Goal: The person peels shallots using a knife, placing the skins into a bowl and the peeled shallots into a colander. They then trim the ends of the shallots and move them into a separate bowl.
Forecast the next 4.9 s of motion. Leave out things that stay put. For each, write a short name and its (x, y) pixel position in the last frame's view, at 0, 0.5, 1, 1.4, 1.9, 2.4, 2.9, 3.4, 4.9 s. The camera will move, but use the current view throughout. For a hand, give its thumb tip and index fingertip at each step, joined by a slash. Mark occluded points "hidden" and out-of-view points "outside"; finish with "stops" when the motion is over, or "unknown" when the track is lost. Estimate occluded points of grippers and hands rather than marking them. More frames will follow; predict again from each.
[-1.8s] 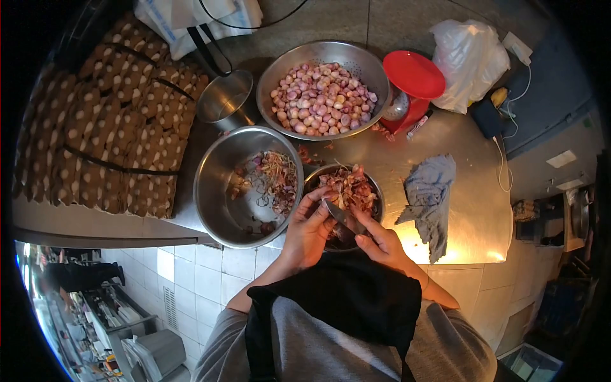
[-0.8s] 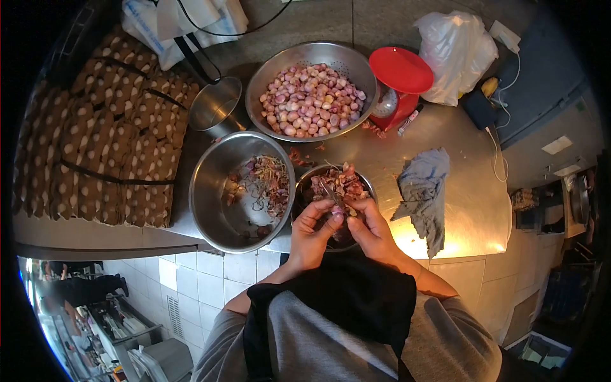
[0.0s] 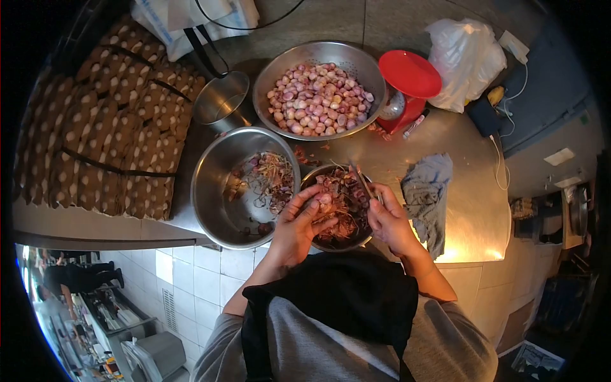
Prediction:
small kitchen knife: (366, 187) (341, 213) (361, 197) (359, 200) (353, 204) (355, 203) (358, 202) (356, 203) (353, 212)
pink shallot: (323, 201) (328, 203) (334, 210) (329, 204) (336, 202) (335, 204) (333, 201) (339, 205) (329, 211)
left hand: (314, 203)/(319, 188) (324, 209)/(326, 194) (329, 213)/(332, 198) (316, 200)/(326, 193) (326, 202)/(333, 193) (332, 210)/(331, 196) (321, 202)/(326, 197) (327, 205)/(335, 197) (341, 219)/(336, 202)
right hand: (373, 199)/(365, 186) (351, 226)/(344, 198) (366, 209)/(357, 193) (364, 214)/(355, 196) (359, 215)/(348, 198) (361, 214)/(353, 197) (362, 217)/(357, 196) (360, 217)/(352, 200) (361, 226)/(351, 205)

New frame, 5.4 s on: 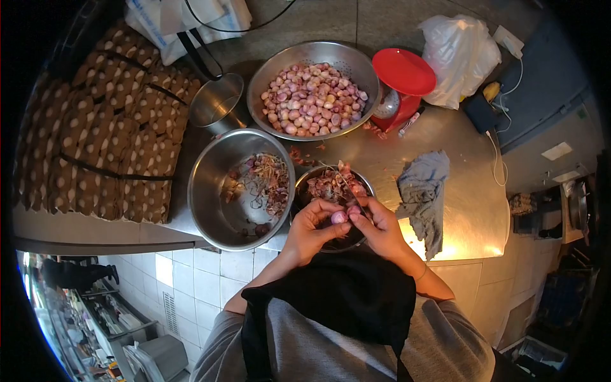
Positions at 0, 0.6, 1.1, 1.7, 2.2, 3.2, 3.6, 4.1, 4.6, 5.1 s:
small kitchen knife: (362, 206) (365, 203) (342, 195) (343, 211) (358, 195) (354, 198) (349, 210) (354, 199) (347, 210) (353, 205)
pink shallot: (339, 218) (336, 210) (311, 197) (329, 207) (303, 135) hidden hidden hidden hidden hidden
small purple shallot: (353, 211) (357, 213) hidden hidden hidden (333, 191) (334, 201) (342, 206) stops
left hand: (345, 228)/(340, 212) (337, 218)/(336, 202) (316, 204)/(308, 194) (330, 215)/(324, 204) (301, 148)/(297, 128) (332, 193)/(334, 181) (330, 204)/(325, 200) (334, 212)/(331, 204) stops
right hand: (353, 217)/(353, 205) (356, 217)/(355, 207) (353, 206)/(355, 191) (352, 219)/(341, 200) (366, 213)/(356, 193) (364, 214)/(351, 199) (359, 228)/(351, 201) (363, 213)/(354, 192) (357, 228)/(350, 202) (362, 220)/(351, 199)

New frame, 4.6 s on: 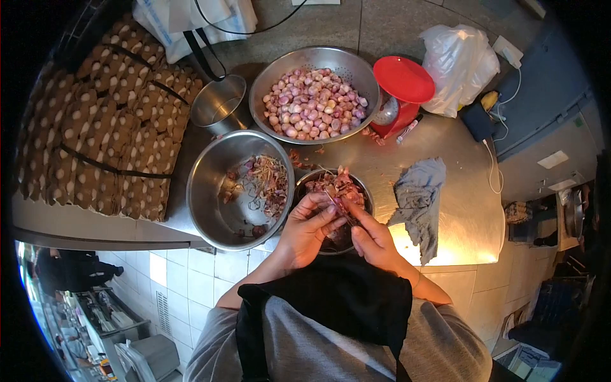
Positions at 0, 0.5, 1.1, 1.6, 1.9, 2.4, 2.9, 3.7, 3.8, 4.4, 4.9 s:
small kitchen knife: (345, 212) (351, 208) (364, 196) (352, 207) (348, 213) (352, 213) (346, 215) (362, 210) (362, 213) (347, 202) (343, 208)
small purple shallot: (335, 207) (339, 206) (336, 203) (338, 208) (334, 206) (340, 214) (348, 227) (324, 181) (308, 116) hidden hidden
left hand: (328, 208)/(328, 199) (331, 211)/(330, 202) (330, 210)/(332, 195) (338, 215)/(322, 194) (336, 211)/(318, 192) (334, 216)/(332, 205) (338, 221)/(338, 218) (317, 173)/(316, 167) (297, 116)/(306, 107) (251, 172)/(255, 164) (277, 185)/(277, 172)
right hand: (355, 230)/(348, 204) (360, 222)/(349, 202) (370, 211)/(362, 191) (357, 224)/(353, 199) (358, 228)/(351, 203) (362, 232)/(353, 206) (361, 235)/(355, 212) (366, 226)/(362, 202) (364, 223)/(360, 196) (357, 221)/(349, 199) (352, 222)/(342, 202)

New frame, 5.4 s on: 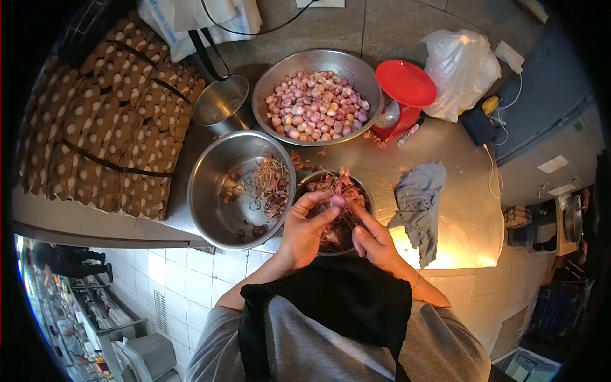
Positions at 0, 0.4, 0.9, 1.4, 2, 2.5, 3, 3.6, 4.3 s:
small kitchen knife: (350, 214) (359, 208) (354, 207) (351, 211) (350, 211) (352, 211) (348, 207) (365, 190) (356, 204)
round purple shallot: (337, 202) (352, 216) (338, 210) (340, 213) (339, 211) (338, 210) (337, 201) (334, 201) hidden
left hand: (335, 211)/(330, 196) (350, 226)/(345, 213) (334, 211)/(327, 191) (337, 213)/(325, 189) (335, 213)/(319, 187) (335, 213)/(320, 188) (336, 209)/(335, 195) (326, 204)/(331, 189) (263, 125)/(265, 113)
right hand: (357, 229)/(350, 204) (363, 218)/(356, 199) (363, 227)/(354, 205) (361, 227)/(350, 209) (363, 229)/(350, 208) (364, 226)/(350, 209) (359, 224)/(349, 204) (370, 209)/(365, 186) (362, 219)/(355, 201)

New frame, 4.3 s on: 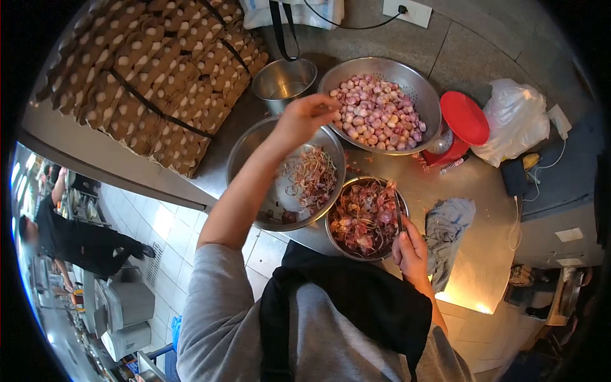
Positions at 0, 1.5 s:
small kitchen knife: (399, 218) (385, 223)
left hand: (335, 116)/(340, 106) (381, 231)/(375, 223)
right hand: (401, 233)/(398, 214) (390, 241)/(388, 228)

